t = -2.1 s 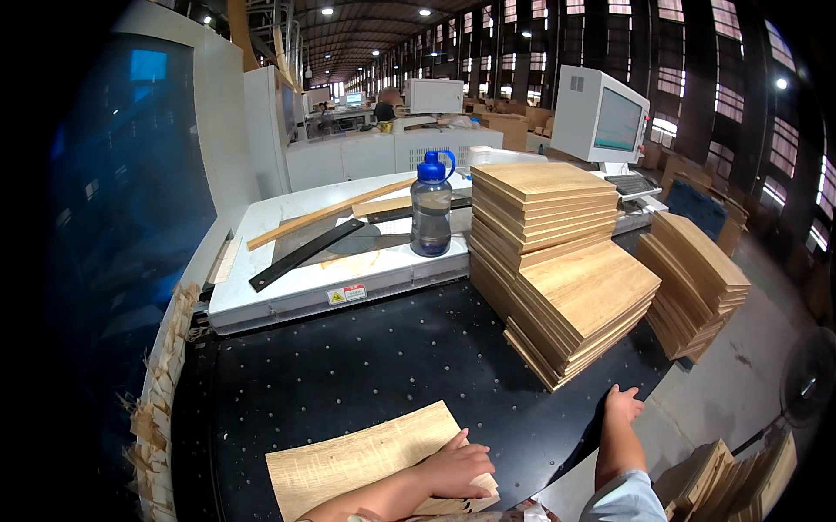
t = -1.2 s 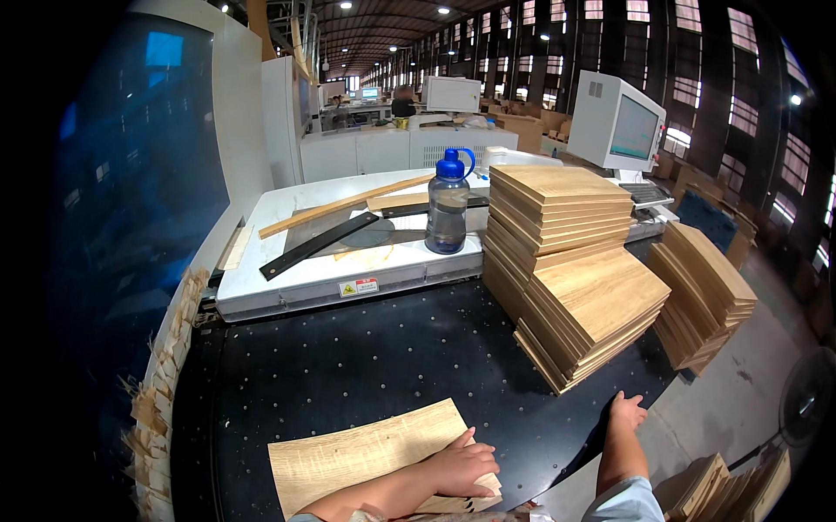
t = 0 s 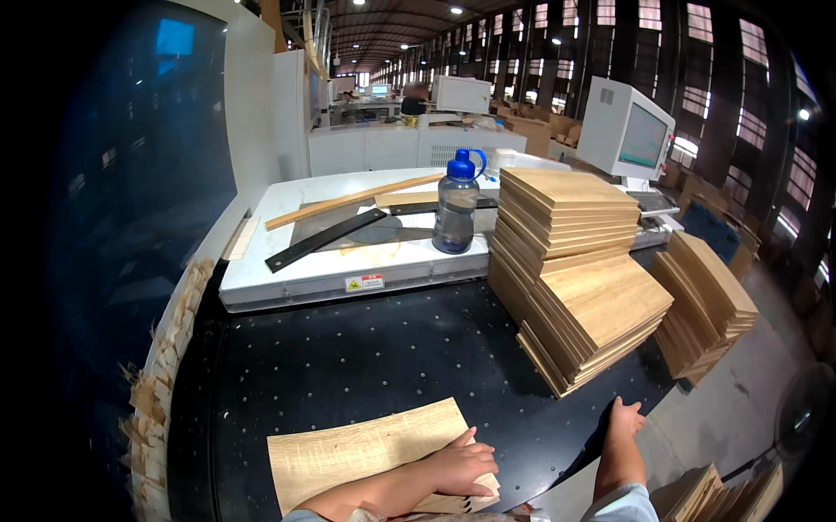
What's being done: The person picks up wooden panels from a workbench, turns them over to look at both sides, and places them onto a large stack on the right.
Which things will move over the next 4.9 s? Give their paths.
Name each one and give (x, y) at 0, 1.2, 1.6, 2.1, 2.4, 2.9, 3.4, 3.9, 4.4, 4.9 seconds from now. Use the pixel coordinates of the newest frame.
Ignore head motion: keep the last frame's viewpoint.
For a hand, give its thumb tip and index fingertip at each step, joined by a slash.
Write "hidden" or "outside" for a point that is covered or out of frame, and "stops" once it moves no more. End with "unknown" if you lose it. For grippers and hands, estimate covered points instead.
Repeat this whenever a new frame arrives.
wooden panel with drilled holes: hidden (356, 325) (360, 321) (361, 328) (354, 340) (363, 446) (382, 448) (415, 480) outside outside
plain wooden panel: (606, 296) (606, 296) (606, 296) (606, 296) (606, 296) (606, 296) (606, 296) (606, 296) (614, 299) (589, 350)
left hand: (492, 492)/(494, 472) (483, 447)/(488, 428) (327, 370)/(325, 347) (333, 366)/(337, 365) (324, 382)/(321, 379) (313, 509)/(300, 507) (343, 435)/(322, 406) (359, 459)/(341, 426) stops
right hand: (620, 400)/(641, 406) (611, 412)/(628, 408) (612, 413)/(629, 409) (609, 416)/(626, 411) (606, 414)/(624, 408) (607, 416)/(625, 409) (600, 420)/(618, 411) (589, 357)/(612, 336) (628, 340)/(638, 335) (616, 380)/(604, 366)

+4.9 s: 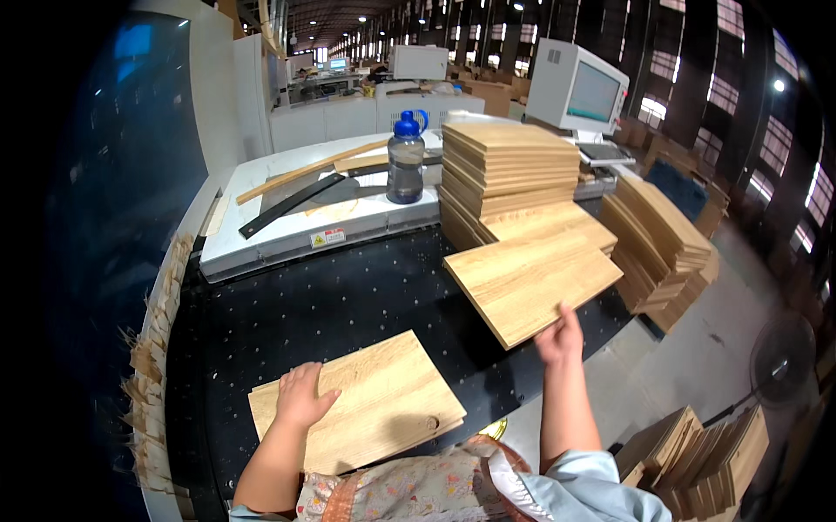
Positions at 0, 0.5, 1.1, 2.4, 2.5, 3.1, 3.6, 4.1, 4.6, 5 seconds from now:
plain wooden panel: (533, 281) (419, 285) (369, 317) (358, 324) (360, 327) (364, 348) (314, 291) (312, 300) stops
left hand: (335, 394)/(317, 366) (355, 370)/(356, 339) (283, 369)/(284, 349) (272, 407)/(243, 384) (274, 407)/(247, 383) (282, 422)/(280, 410) (226, 401)/(228, 370) (240, 396)/(241, 372) (247, 375)/(250, 355) (239, 351)/(250, 341)
right hand: (559, 304)/(547, 293) (469, 326)/(461, 293) (432, 321)/(413, 303) (387, 400)/(366, 356) (387, 398)/(367, 358) (394, 368)/(370, 335) (432, 298)/(432, 277) (431, 303)/(421, 280) (420, 300)/(422, 280) (422, 289)/(424, 276)

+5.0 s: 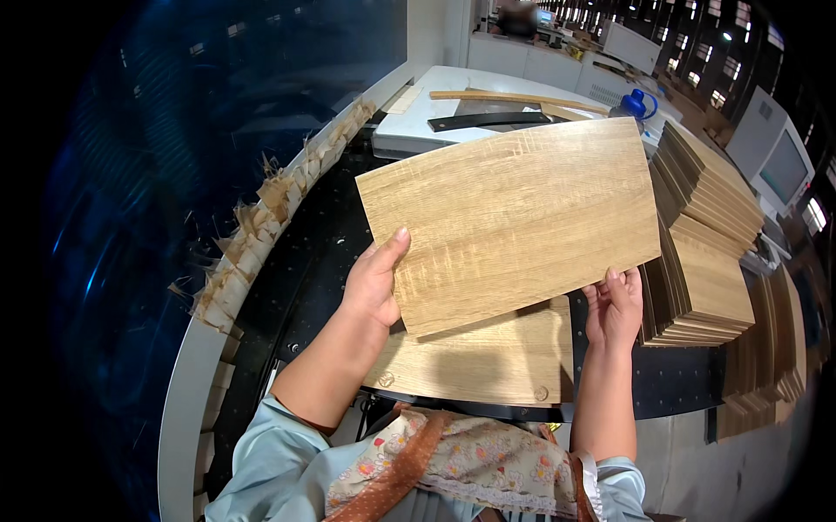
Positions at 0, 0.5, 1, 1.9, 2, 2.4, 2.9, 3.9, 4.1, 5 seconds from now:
plain wooden panel: (512, 222) (514, 225) (517, 222) (486, 261) (503, 236) (481, 239) (419, 192) (399, 183) stops
left hand: (405, 229)/(415, 226) (402, 227)/(413, 228) (373, 231)/(392, 227) (401, 267)/(384, 224) (422, 280)/(408, 242) (443, 251)/(454, 252) (400, 200)/(404, 205) (412, 186)/(407, 189) (418, 192)/(418, 194) (422, 196)/(417, 197)
right hand: (615, 264)/(618, 253) (611, 270)/(612, 252) (584, 276)/(588, 255) (547, 291)/(537, 276) (538, 279)/(529, 267) (539, 298)/(526, 287) (631, 420)/(640, 410) (633, 396)/(647, 389) (632, 397)/(646, 389) (629, 403)/(642, 394)

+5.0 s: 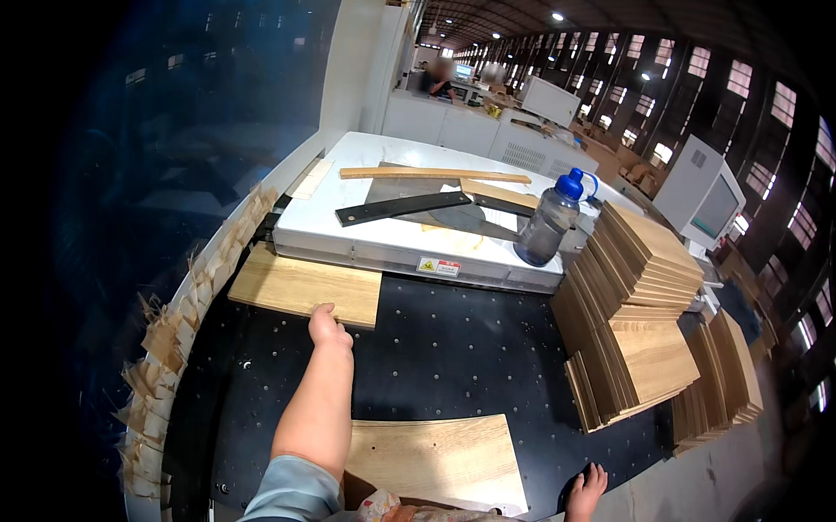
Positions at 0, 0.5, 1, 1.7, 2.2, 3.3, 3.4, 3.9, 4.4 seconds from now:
stack of drilled wooden panels: (431, 466) (431, 466) (431, 466) (422, 484) (519, 504) (485, 470) (487, 469) (497, 473) (534, 513)
wooden panel with drilled holes: (431, 461) (431, 461) (431, 461) (422, 477) (519, 503) (473, 495) (475, 492) (489, 486) (527, 516)
left hand: (331, 303)/(325, 300) (328, 298)/(325, 294) (309, 311)/(312, 305) (317, 459)/(319, 442) (448, 474)/(449, 450) (374, 470)/(368, 416) (376, 471)/(371, 420) (359, 459)/(350, 413) (390, 459)/(384, 426)
right hand: (581, 477)/(593, 466) (579, 477)/(592, 467) (569, 473)/(583, 462) (510, 472)/(506, 464) (590, 521)/outside (542, 497)/(553, 458) (538, 499)/(550, 460) (535, 507)/(556, 461) outside/(564, 515)

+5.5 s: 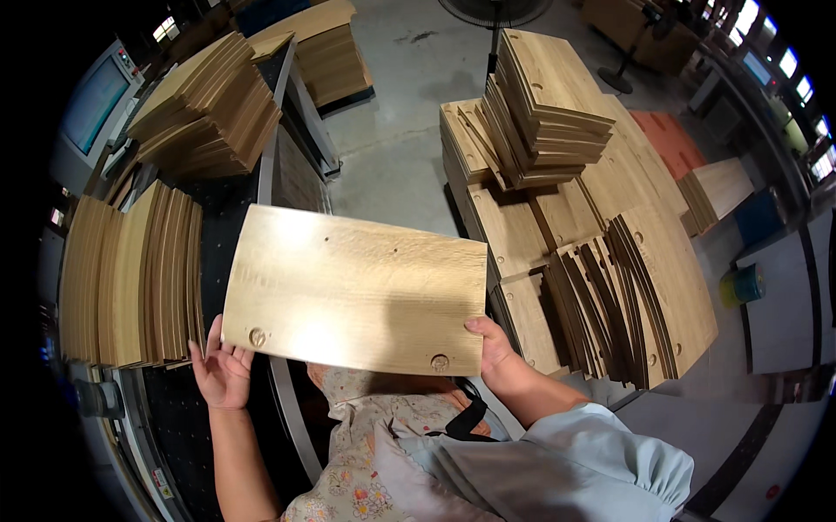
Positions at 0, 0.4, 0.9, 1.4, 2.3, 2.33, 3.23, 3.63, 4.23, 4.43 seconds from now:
stack of drilled wooden panels: (355, 292) (449, 263) (497, 287) (605, 264) (573, 77) (574, 73) (564, 59) stops
wooden panel with drilled holes: (355, 290) (450, 262) (498, 283) (612, 260) (574, 70) (575, 68) (565, 54) stops
left hand: (193, 340)/(224, 316) (335, 399)/(332, 371) (304, 409)/(298, 401) (316, 396)/(316, 377) (314, 412)/(311, 407) (314, 416)/(312, 411) (312, 417)/(310, 415) (308, 411)/(307, 404) (317, 411)/(314, 405) (301, 424)/(297, 413)
right hand: (469, 323)/(443, 303) (511, 312)/(506, 294) (534, 309)/(539, 299) (654, 294)/(646, 274) (606, 116)/(594, 127) (606, 113)/(594, 125) (584, 94)/(577, 117) (421, 283)/(422, 282) (253, 376)/(246, 372) (262, 380)/(256, 378)

